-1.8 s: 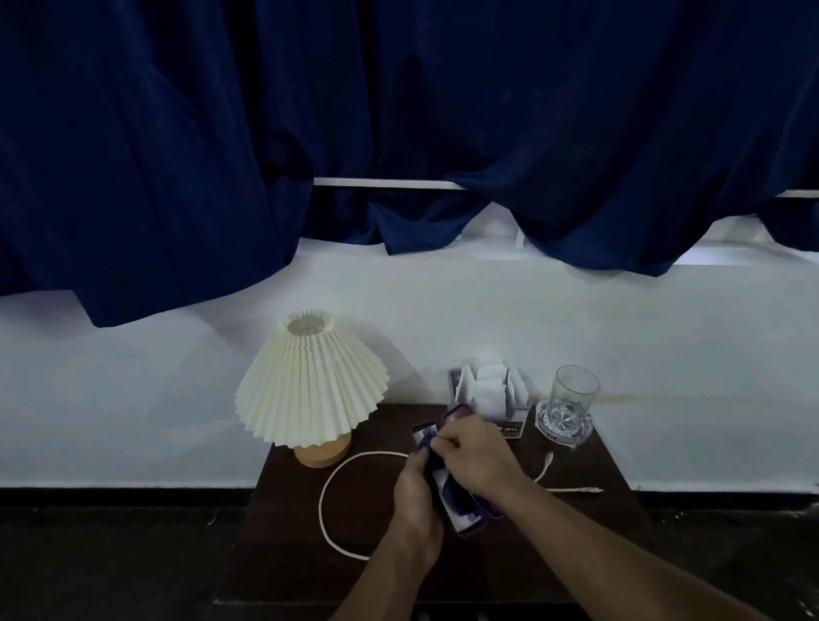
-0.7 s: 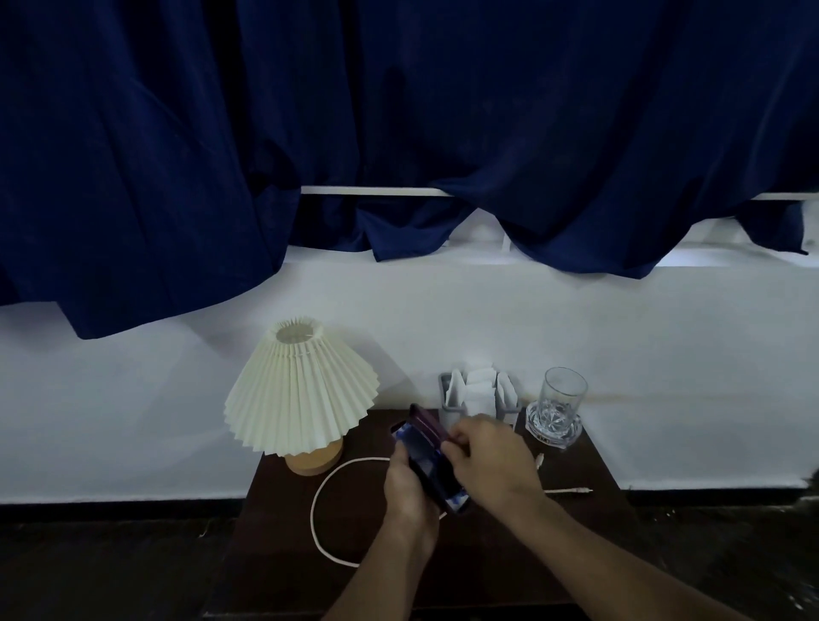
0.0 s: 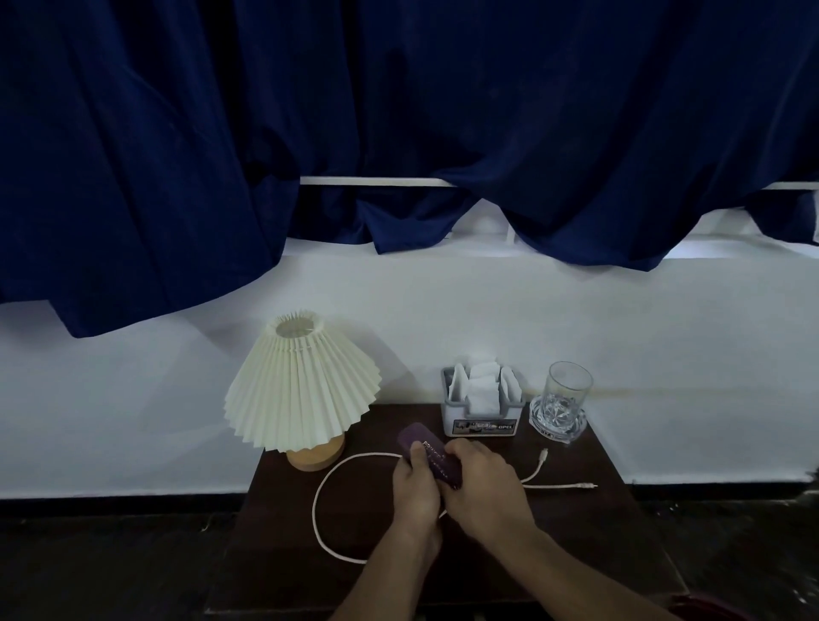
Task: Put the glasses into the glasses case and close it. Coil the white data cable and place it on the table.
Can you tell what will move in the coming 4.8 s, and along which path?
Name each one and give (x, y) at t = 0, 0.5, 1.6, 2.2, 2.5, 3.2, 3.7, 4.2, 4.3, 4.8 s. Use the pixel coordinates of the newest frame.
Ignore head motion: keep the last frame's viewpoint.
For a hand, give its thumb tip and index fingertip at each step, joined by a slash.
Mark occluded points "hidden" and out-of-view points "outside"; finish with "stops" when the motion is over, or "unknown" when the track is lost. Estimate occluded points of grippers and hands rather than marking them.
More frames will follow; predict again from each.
maroon glasses case: (431, 456) (386, 417) (371, 393) (407, 423) stops
white data cable: (315, 508) (315, 508) (315, 508) (315, 511) (318, 528) (361, 536) (459, 516) (678, 514) (665, 490) (645, 435)
left hand: (420, 449)/(438, 459) (382, 434)/(390, 435) (371, 440)/(380, 441) (445, 492)/(438, 481) (461, 507)/(451, 469) (408, 367)/(428, 387) (465, 187)/(502, 211) (464, 126)/(399, 67) (493, 131)/(471, 213) (459, 3)/outside
right hand: (432, 479)/(440, 450) (414, 445)/(408, 411) (405, 425)/(390, 394) (514, 589)/(498, 541) (495, 509)/(490, 506) (553, 343)/(557, 368) (492, 163)/(555, 100) (484, 170)/(497, 245) (504, 154)/(506, 215) (518, 167)/(508, 248)

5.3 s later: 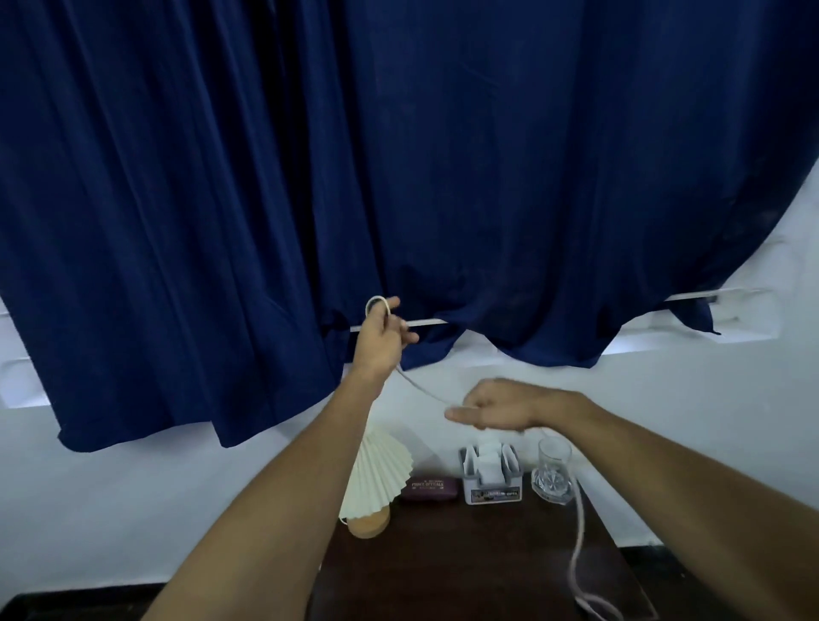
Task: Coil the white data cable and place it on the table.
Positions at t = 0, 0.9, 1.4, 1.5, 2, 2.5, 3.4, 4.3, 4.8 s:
white data cable: (429, 392) (446, 364) (422, 383) (434, 370) (410, 324) (428, 364) (453, 387) (439, 394) (439, 383)
left hand: (389, 318)/(399, 305) (395, 282)/(414, 286) (425, 356)/(441, 373) (432, 362)/(447, 376) (389, 289)/(403, 298) (422, 350)/(435, 365) (450, 342)/(443, 364) (428, 347)/(420, 375) (432, 345)/(418, 365)
right hand: (447, 412)/(483, 429) (463, 443)/(480, 464) (428, 364)/(458, 376) (433, 354)/(465, 361) (481, 415)/(499, 442) (416, 415)/(443, 423) (452, 330)/(449, 357) (450, 384)/(448, 396) (459, 362)/(431, 368)

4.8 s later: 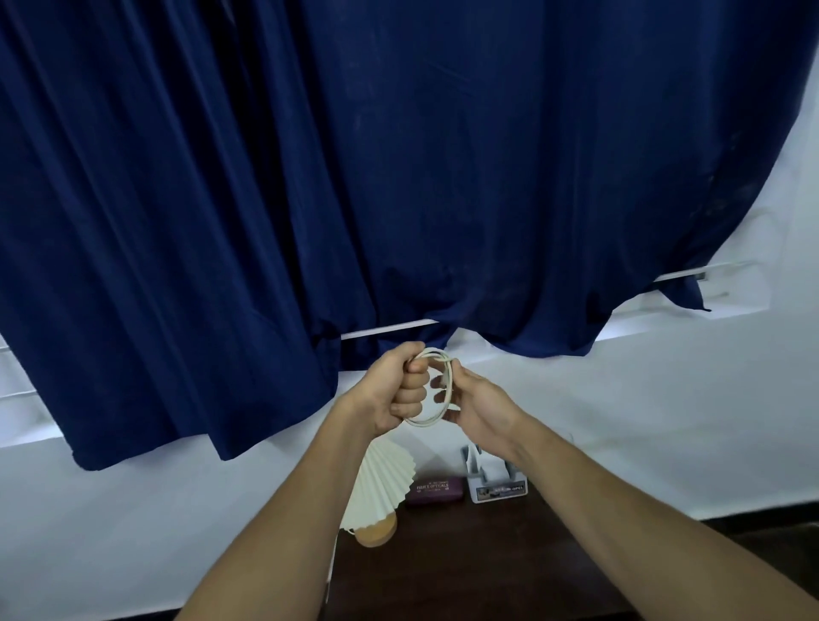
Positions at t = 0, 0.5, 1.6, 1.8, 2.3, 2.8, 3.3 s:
white data cable: (430, 387) (424, 397) (444, 523) (440, 524) (439, 519) stops
left hand: (421, 348)/(407, 370) (412, 353)/(413, 373) (426, 506)/(428, 509) (422, 509)/(425, 520) (432, 518)/(420, 518) (415, 511)/(417, 518) (432, 526)/(413, 516)
right hand: (449, 363)/(422, 371) (434, 388)/(420, 406) (452, 506)/(456, 513) (448, 504)/(455, 510) (448, 509)/(458, 515) (450, 509)/(454, 515) (451, 510)/(461, 501)

